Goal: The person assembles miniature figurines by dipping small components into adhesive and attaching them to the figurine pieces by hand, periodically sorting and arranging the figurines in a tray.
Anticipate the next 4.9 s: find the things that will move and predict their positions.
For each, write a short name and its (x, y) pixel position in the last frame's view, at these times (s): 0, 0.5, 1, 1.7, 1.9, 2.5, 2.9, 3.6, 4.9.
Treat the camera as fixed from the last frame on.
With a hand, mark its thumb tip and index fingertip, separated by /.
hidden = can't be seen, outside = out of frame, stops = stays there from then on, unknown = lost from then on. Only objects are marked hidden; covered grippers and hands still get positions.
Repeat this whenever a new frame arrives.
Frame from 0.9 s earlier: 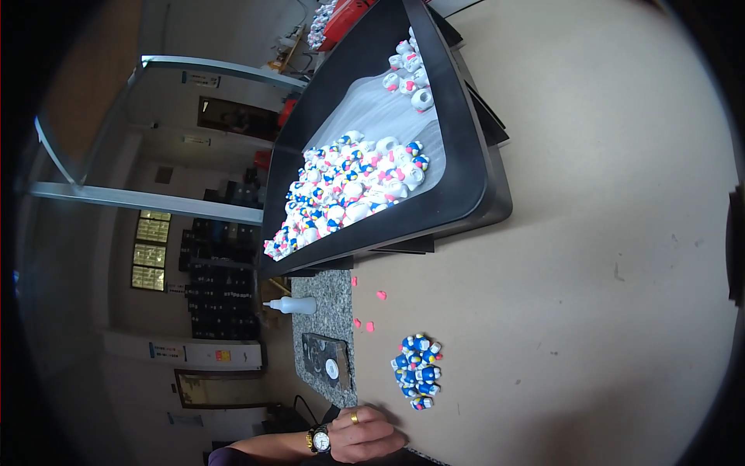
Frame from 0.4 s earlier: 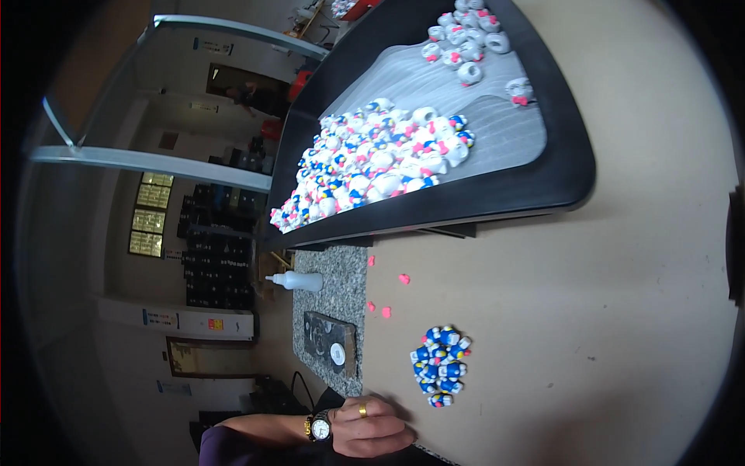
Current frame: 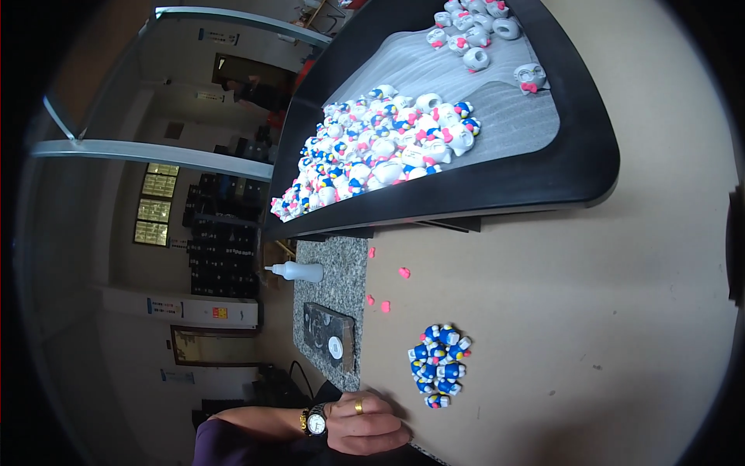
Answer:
bunch of white figurine heads: hidden hidden hidden (339, 421) (306, 404) (350, 366) hidden hidden (318, 385)
left hand: (397, 426)/(404, 432) (399, 426)/(405, 432) (418, 424)/(412, 425) (331, 421)/(373, 411) (298, 410)/(330, 400) (358, 373)/(374, 364) (354, 381)/(376, 374) (283, 373)/(308, 366) (313, 357)/(331, 370)
right hand: (550, 311)/(556, 298) (576, 347)/(581, 336) (601, 414)/(614, 402) (337, 461)/(329, 438) (305, 437)/(287, 407) (185, 425)/(188, 415) (186, 432)/(195, 425) (176, 456)/(180, 447) (477, 378)/(511, 388)

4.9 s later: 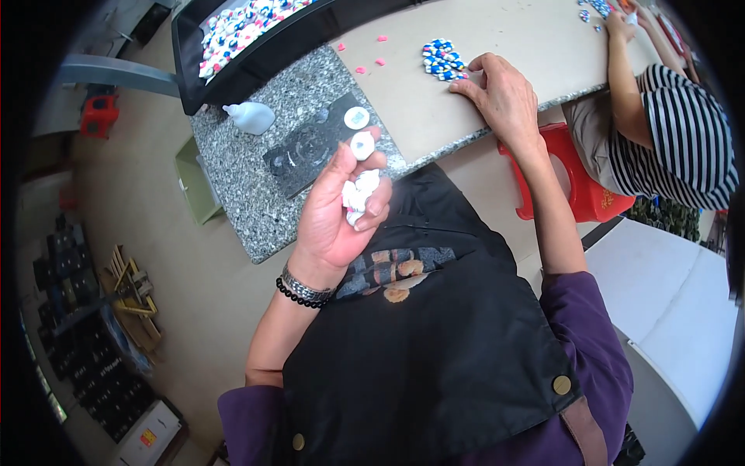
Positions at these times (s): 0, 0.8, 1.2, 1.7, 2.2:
bunch of white figurine heads: (360, 188) (349, 175) (351, 175) (331, 181) (328, 163)
small blue and white figurine body: (460, 76) (465, 73) (443, 72) (363, 108) (352, 106)
left hand: (339, 147)/(373, 131) (328, 137)/(365, 127) (324, 136)/(370, 132) (313, 152)/(340, 146) (313, 141)/(333, 134)
right hand: (457, 82)/(478, 71) (465, 80)/(463, 66) (454, 69)/(444, 59) (375, 111)/(365, 97) (369, 103)/(361, 92)

